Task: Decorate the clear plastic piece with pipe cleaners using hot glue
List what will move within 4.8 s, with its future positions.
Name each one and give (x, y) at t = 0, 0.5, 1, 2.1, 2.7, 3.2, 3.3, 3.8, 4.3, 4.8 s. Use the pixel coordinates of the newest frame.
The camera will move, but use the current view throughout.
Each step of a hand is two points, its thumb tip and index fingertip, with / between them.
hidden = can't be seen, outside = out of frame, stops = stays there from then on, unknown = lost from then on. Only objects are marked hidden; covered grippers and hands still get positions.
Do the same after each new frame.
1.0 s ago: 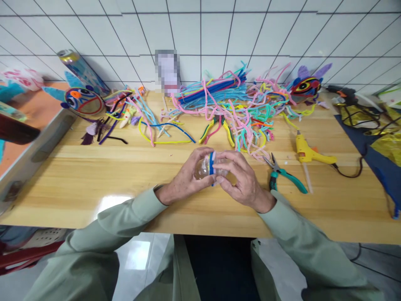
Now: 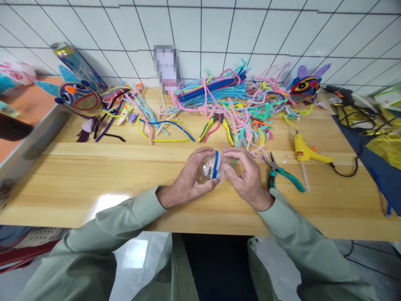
clear plastic piece with blue band: (212, 166) (213, 169) (215, 170) (214, 171) (213, 168) (212, 164) (211, 161) (207, 157) stops
yellow hot glue gun: (303, 149) (303, 149) (303, 149) (303, 149) (299, 148) (306, 144) (323, 136) (257, 155) (247, 159) (247, 160)
left hand: (218, 181)/(219, 155) (218, 183)/(221, 157) (219, 184)/(222, 158) (218, 182)/(222, 161) (216, 176)/(220, 157) (215, 172)/(215, 152) (214, 170)/(213, 149) (212, 164)/(211, 143) (213, 167)/(212, 144) (213, 167)/(212, 145)
right hand: (223, 164)/(220, 158) (223, 165)/(218, 163) (220, 167)/(220, 165) (217, 164)/(220, 160) (319, 155)/(311, 147) (309, 151)/(306, 144) (312, 145)/(310, 140) (251, 166)/(247, 167) (243, 169)/(239, 174) (242, 171)/(237, 173)

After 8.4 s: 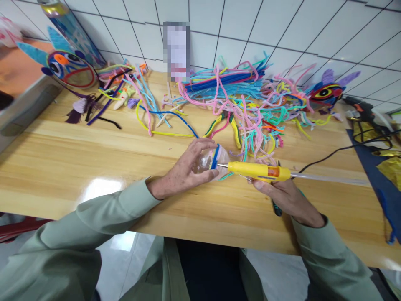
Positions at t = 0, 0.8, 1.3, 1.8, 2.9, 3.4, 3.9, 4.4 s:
yellow hot glue gun: (259, 171) (263, 170) (290, 163) (322, 159) (325, 160) stops
light pink pipe cleaner: hidden hidden hidden hidden (270, 161) (270, 161) (281, 149) (318, 128)
right hand: (251, 182)/(247, 184) (254, 181)/(248, 183) (278, 173)/(268, 172) (320, 170)/(320, 157) (277, 156)/(273, 157) (283, 143)/(277, 147) (283, 140)/(287, 148) (325, 112)/(320, 122)

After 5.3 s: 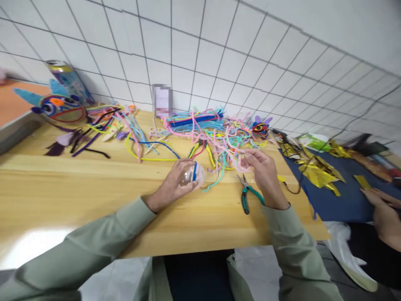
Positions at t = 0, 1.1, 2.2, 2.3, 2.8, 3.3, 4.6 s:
clear plastic piece with blue band: (192, 175) (192, 181) (197, 185) (195, 183) (196, 184) (198, 187) (194, 180)
light pink pipe cleaner: (238, 161) (226, 160) (212, 165) (214, 161) (215, 163) (217, 163) (222, 162)
left hand: (194, 182)/(195, 166) (189, 175)/(195, 163) (195, 184)/(200, 166) (193, 181)/(198, 165) (193, 181)/(199, 165) (197, 186)/(200, 169) (192, 176)/(196, 161)
right hand: (241, 154)/(239, 154) (253, 151)/(249, 151) (216, 166)/(214, 170) (226, 160)/(220, 166) (223, 161)/(221, 164) (243, 151)/(243, 157) (249, 166)/(246, 174)

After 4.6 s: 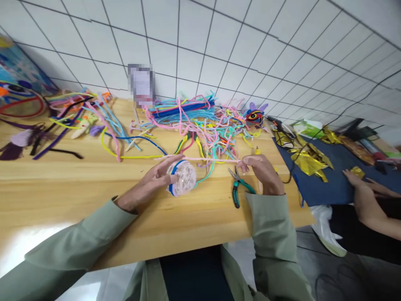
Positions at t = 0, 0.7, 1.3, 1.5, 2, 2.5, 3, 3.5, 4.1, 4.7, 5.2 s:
clear plastic piece with blue band: (182, 178) (185, 182) (190, 204) (189, 196) (187, 189) (184, 183) (183, 182) (183, 183) (182, 181) stops
light pink pipe cleaner: (212, 160) (205, 162) (199, 182) (186, 151) (218, 159) (224, 141) (203, 142) (202, 139) (205, 144) (187, 146) (188, 148)
left hand: (179, 176)/(184, 157) (184, 188)/(190, 162) (192, 216)/(206, 181) (191, 208)/(203, 176) (190, 198)/(195, 173) (189, 190)/(190, 168) stops
right hand: (242, 160)/(239, 169) (249, 148)/(243, 150) (173, 167)/(185, 174) (177, 157)/(187, 162) (219, 154)/(216, 151) (197, 168)/(202, 161) (189, 174)/(195, 167) (189, 174)/(193, 167) (190, 174)/(191, 169) (188, 174)/(187, 170) (189, 175)/(187, 172)

